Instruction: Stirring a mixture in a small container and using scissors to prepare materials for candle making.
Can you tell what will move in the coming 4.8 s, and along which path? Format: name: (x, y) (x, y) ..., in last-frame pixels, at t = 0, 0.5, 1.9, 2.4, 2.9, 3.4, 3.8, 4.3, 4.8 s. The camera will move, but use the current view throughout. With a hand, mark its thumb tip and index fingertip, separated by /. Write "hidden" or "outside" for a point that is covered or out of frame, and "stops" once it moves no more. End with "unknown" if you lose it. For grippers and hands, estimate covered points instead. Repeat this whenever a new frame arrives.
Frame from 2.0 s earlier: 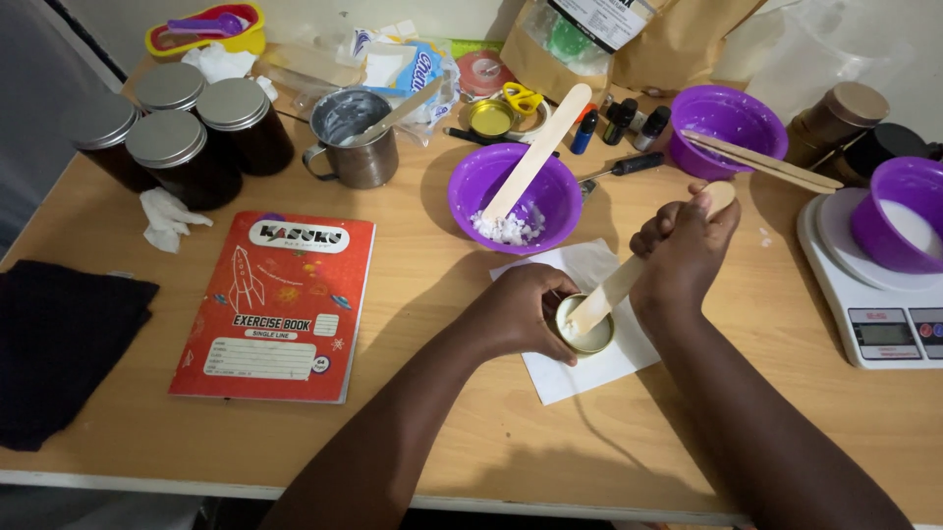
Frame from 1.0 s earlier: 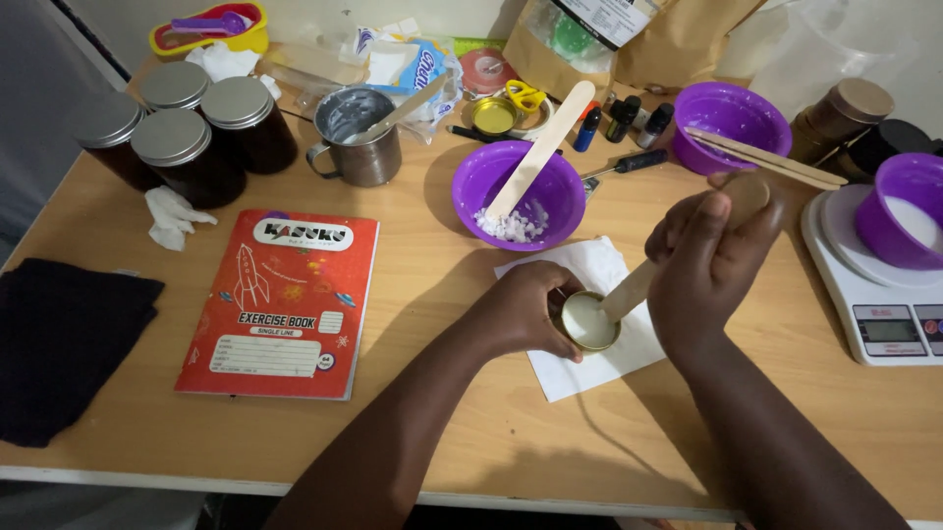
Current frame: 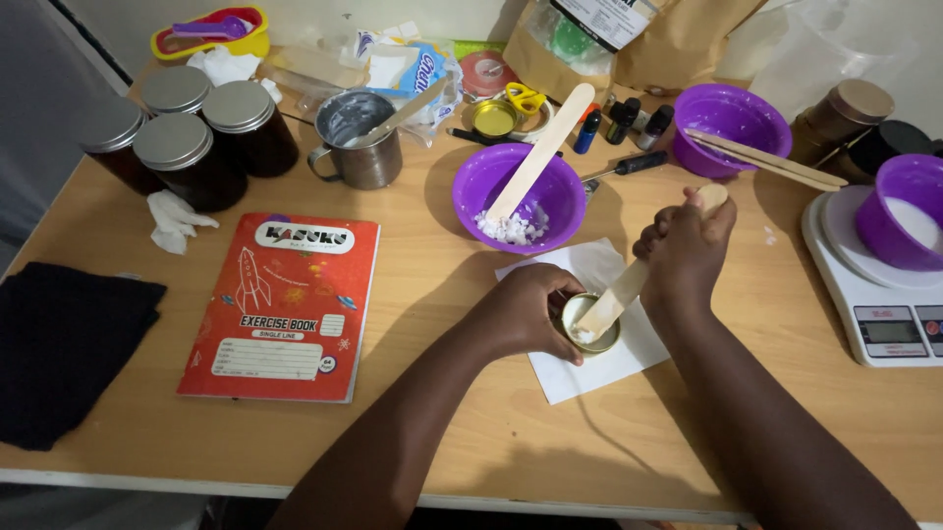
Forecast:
wooden stirring stick: (639, 274) (689, 241) (615, 195) (594, 199) (585, 206) stops
small gold tin of wax: (591, 322) (587, 321) (587, 325) (573, 322) (491, 333) (469, 327) (445, 305) (423, 273) (417, 254)
white paper napkin: (597, 359) (597, 359) (597, 359) (597, 359) (526, 339) (503, 349) (479, 337) (454, 307) (424, 283)
left hand: (581, 370)/(587, 302) (568, 349)/(565, 275) (587, 396)/(612, 291) (560, 367)/(586, 282) (454, 339)/(518, 301) (489, 371)/(426, 283) (461, 380)/(405, 270) (441, 344)/(377, 235) (413, 249)/(376, 200)
right hand: (694, 204)/(694, 193) (778, 208)/(759, 202) (675, 190)/(678, 179) (710, 186)/(684, 185) (800, 186)/(802, 168) (537, 333)/(523, 324) (525, 342)/(518, 329) (504, 345)/(487, 295) (556, 214)/(555, 194)

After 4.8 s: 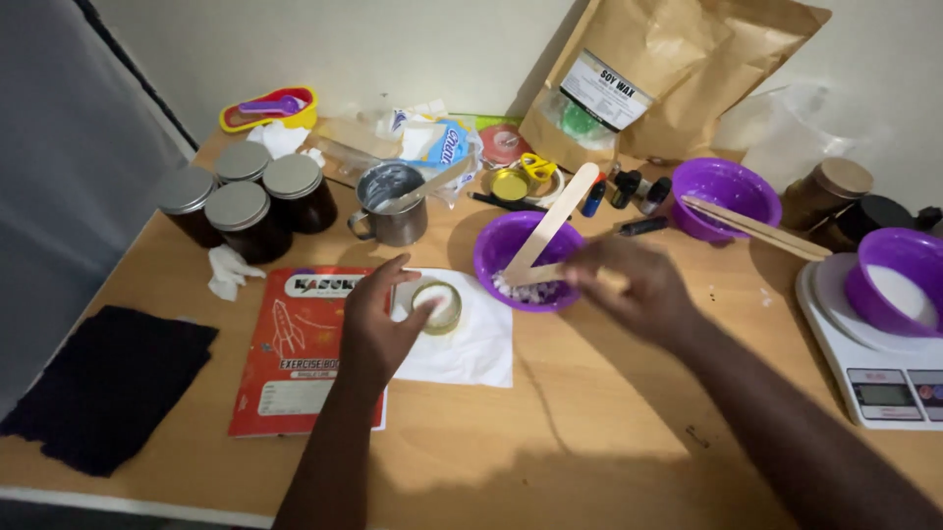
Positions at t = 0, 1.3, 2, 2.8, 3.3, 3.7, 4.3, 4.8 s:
round red and clear plastic spool: (502, 143) (489, 146) (545, 86) (541, 322) (548, 330) (536, 323) (542, 318) (538, 302)
left hand: (437, 303)/(408, 260) (427, 290)/(422, 287) (416, 281)/(411, 274) (482, 284)/(535, 269) (509, 295)/(543, 270) (496, 300)/(531, 269) (496, 298)/(535, 265) (562, 330)/(511, 265)
right hand: (563, 280)/(563, 263) (485, 146)/(490, 138) (580, 64)/(576, 67) (574, 324)/(576, 302) (570, 338)/(559, 333) (673, 291)/(650, 293) (681, 256)/(686, 255) (572, 359)/(568, 334)

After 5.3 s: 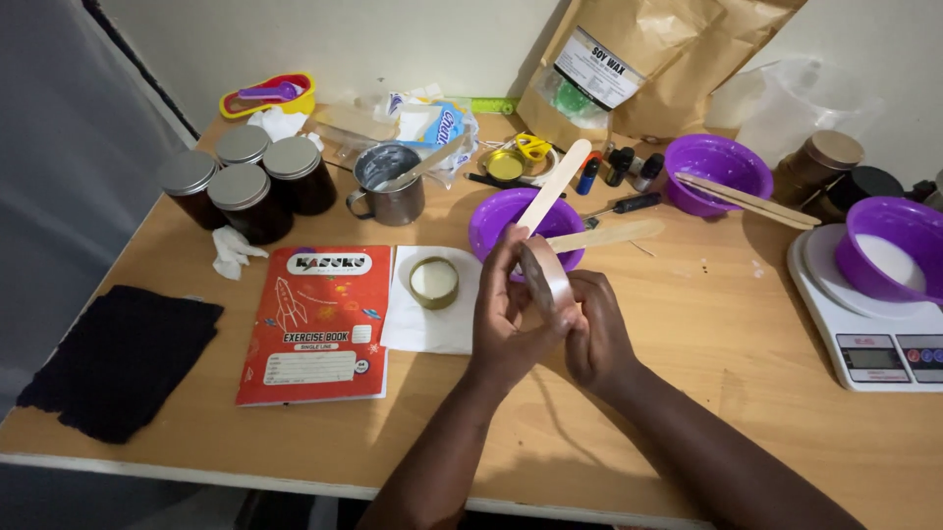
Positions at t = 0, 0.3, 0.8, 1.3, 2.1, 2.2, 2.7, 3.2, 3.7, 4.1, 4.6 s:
round red and clear plastic spool: (545, 280) (542, 285) (540, 286) (534, 287) (528, 291) (531, 290) (562, 333) (575, 360) (552, 352) (564, 352) (570, 335)
left hand: (579, 322)/(516, 232) (575, 329)/(512, 233) (567, 326)/(490, 228) (557, 327)/(531, 240) (554, 320)/(507, 237) (557, 322)/(506, 236) (577, 330)/(568, 289) (574, 334)/(574, 308) (558, 317)/(548, 309) (571, 317)/(566, 304) (568, 313)/(559, 305)
right hand: (576, 317)/(554, 292) (574, 324)/(563, 296) (557, 327)/(549, 293) (557, 307)/(561, 256) (567, 307)/(564, 308) (578, 305)/(575, 309) (583, 301)/(582, 304) (583, 306)/(580, 311) (555, 329)/(561, 309) (577, 309)/(583, 309) (564, 306)/(572, 300)

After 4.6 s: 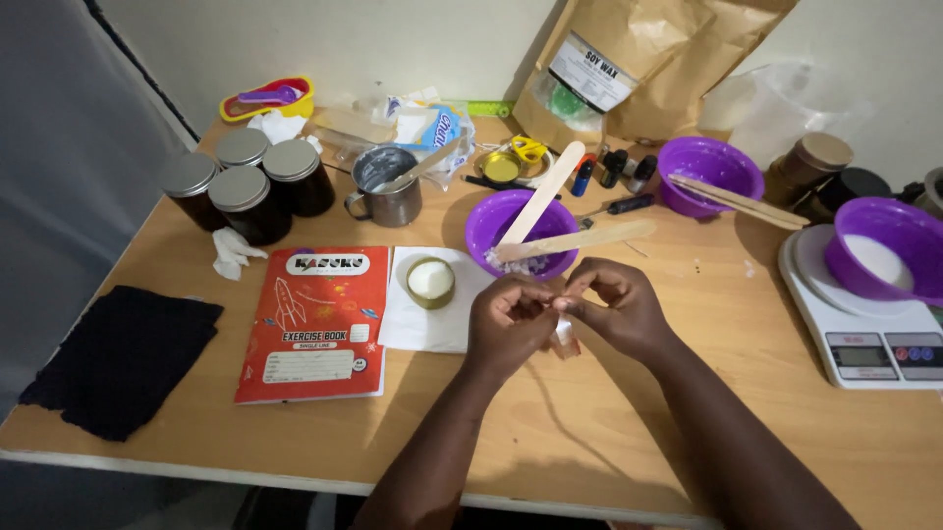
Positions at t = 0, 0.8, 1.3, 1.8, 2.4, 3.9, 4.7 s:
round red and clear plastic spool: (563, 333) (565, 326) (563, 326) (575, 329) (568, 330) (580, 294) (577, 311)
left hand: (561, 312)/(552, 304) (588, 338)/(574, 283) (597, 359)/(582, 314) (560, 306)/(560, 294) (556, 316)/(550, 306) (548, 288)/(544, 266) (535, 294)/(539, 286)
right hand: (558, 305)/(565, 298) (565, 295)/(574, 287) (567, 293)/(576, 284) (568, 283)/(572, 278) (562, 310)/(560, 309) (573, 343)/(555, 257) (574, 366)/(551, 275)

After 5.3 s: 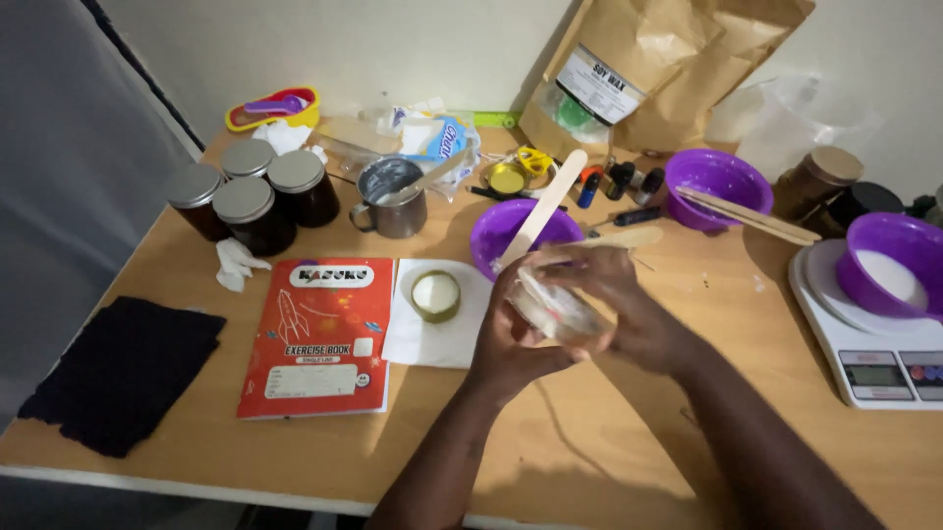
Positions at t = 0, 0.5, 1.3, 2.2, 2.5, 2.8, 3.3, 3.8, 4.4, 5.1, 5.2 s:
round red and clear plastic spool: (557, 308) (539, 294) (547, 304) (551, 311) (553, 310) (552, 310) (553, 308) (551, 321) (583, 344) (524, 295) (524, 296)
yellow-handled scissors: (533, 162) (531, 159) (526, 170) hidden hidden hidden (549, 45) (591, 277) (583, 290) (664, 372) (635, 365)
left hand: (584, 356)/(534, 255) (575, 333)/(503, 245) (579, 354)/(525, 252) (586, 364)/(530, 259) (587, 363)/(533, 259) (585, 364)/(533, 259) (587, 354)/(530, 255) (568, 382)/(539, 256) (614, 416)/(588, 286) (564, 327)/(494, 247) (564, 329)/(494, 249)
right hand: (599, 351)/(533, 274) (533, 160)/(547, 165) (519, 159)/(527, 143) (501, 153)/(520, 163) (488, 132)/(515, 146) (491, 117)/(505, 127) (595, 13)/(580, 21) (633, 280)/(629, 259) (602, 312)/(605, 294) (667, 444)/(632, 371) (642, 417)/(648, 344)

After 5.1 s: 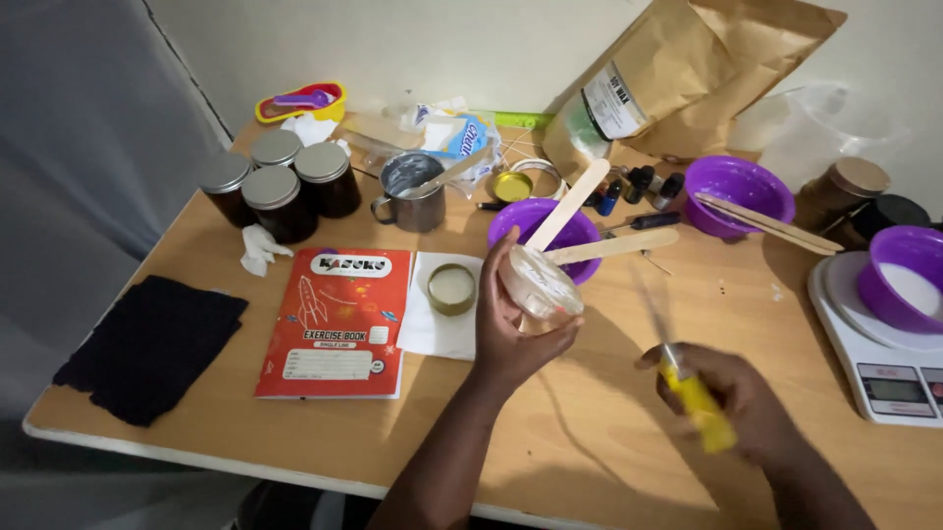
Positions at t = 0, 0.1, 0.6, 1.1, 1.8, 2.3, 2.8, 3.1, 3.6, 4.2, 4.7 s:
round red and clear plastic spool: (541, 286) (540, 287) (547, 287) (551, 291) (557, 294) (570, 305) (571, 309) (577, 313) (585, 329) (579, 332) (533, 296)
yellow-handled scissors: (675, 368) (647, 363) (638, 367) (634, 367) (643, 369) (651, 380) (652, 374) (660, 369) (662, 368) (675, 351) (671, 356)
left hand: (578, 319)/(514, 238) (578, 321)/(513, 240) (583, 333)/(530, 241) (593, 336)/(536, 244) (597, 341)/(548, 250) (599, 351)/(553, 246) (586, 352)/(557, 243) (587, 364)/(572, 255) (587, 382)/(591, 274) (580, 381)/(582, 255) (486, 301)/(559, 244)
right hand: (676, 438)/(643, 367) (652, 414)/(660, 343) (646, 414)/(654, 350) (633, 411)/(645, 352) (651, 411)/(657, 367) (661, 424)/(658, 365) (678, 413)/(665, 361) (685, 405)/(674, 354) (690, 397)/(676, 350) (674, 409)/(695, 331) (678, 410)/(678, 362)

